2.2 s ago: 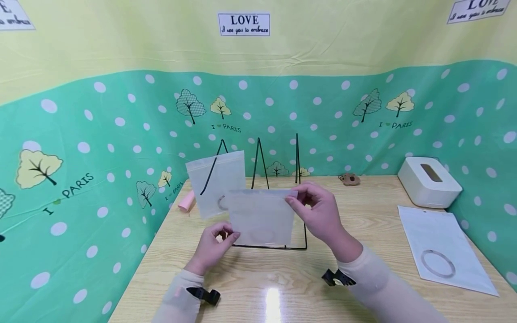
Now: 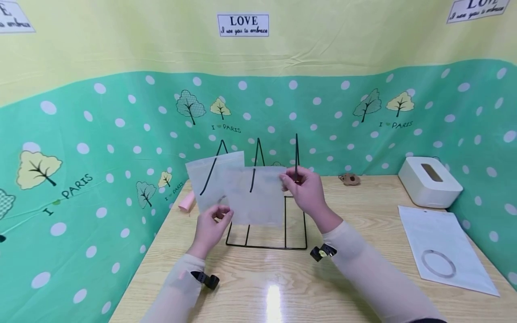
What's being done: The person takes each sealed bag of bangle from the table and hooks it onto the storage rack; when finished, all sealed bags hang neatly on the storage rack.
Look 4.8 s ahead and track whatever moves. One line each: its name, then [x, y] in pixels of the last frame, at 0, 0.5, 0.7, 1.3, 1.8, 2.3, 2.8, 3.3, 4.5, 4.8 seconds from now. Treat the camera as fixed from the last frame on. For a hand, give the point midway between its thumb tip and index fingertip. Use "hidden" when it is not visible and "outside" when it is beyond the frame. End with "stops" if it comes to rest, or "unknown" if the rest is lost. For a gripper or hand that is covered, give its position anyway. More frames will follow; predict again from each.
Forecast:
translucent sealed bangle bag: [255, 196] [256, 189] [256, 187] [258, 182] stops
left hand: [228, 213] [230, 206] [230, 204] [233, 198] [234, 197] [234, 197] [232, 199] [229, 206] [224, 232] [227, 234]
right hand: [278, 177] [278, 169] [278, 167] [278, 160] [279, 158] [279, 159] [280, 160] [290, 164] [357, 180] [385, 176]

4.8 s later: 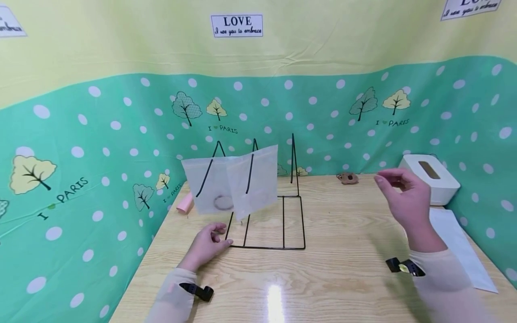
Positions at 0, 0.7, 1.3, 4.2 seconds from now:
translucent sealed bangle bag: [456, 244] [456, 244] [456, 244] [426, 247]
right hand: [380, 175] [422, 175] [436, 182] [438, 211]

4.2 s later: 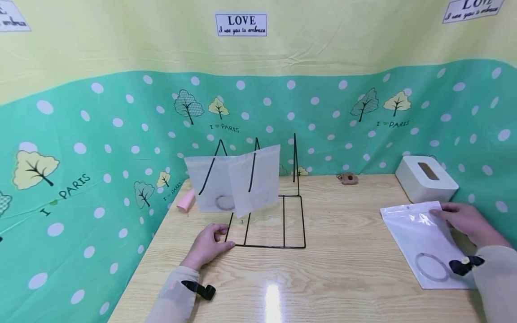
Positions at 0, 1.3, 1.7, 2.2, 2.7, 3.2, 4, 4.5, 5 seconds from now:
translucent sealed bangle bag: [427, 246] [414, 210] [416, 201] [402, 200] [390, 197] [375, 193] [353, 200] [342, 205] [336, 207]
right hand: [437, 211] [450, 189] [451, 179] [439, 176] [424, 170] [407, 164] [381, 174] [373, 176] [365, 178]

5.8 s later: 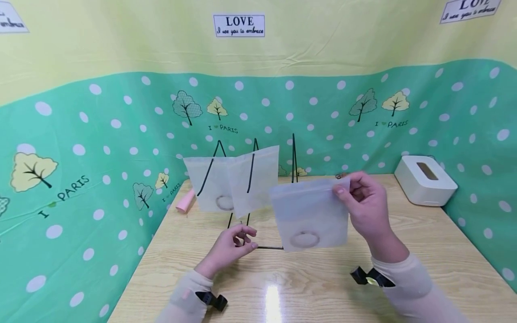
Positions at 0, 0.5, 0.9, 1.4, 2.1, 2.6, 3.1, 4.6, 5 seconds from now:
translucent sealed bangle bag: [311, 214] [300, 219] [296, 220] [293, 218] [292, 213] [291, 207] [290, 198] [291, 177] [292, 175]
left hand: [253, 241] [266, 244] [269, 245] [265, 241] [263, 233] [263, 226] [263, 216] [266, 193] [266, 191]
right hand: [337, 188] [326, 195] [322, 198] [321, 197] [320, 190] [318, 185] [316, 175] [313, 150] [313, 148]

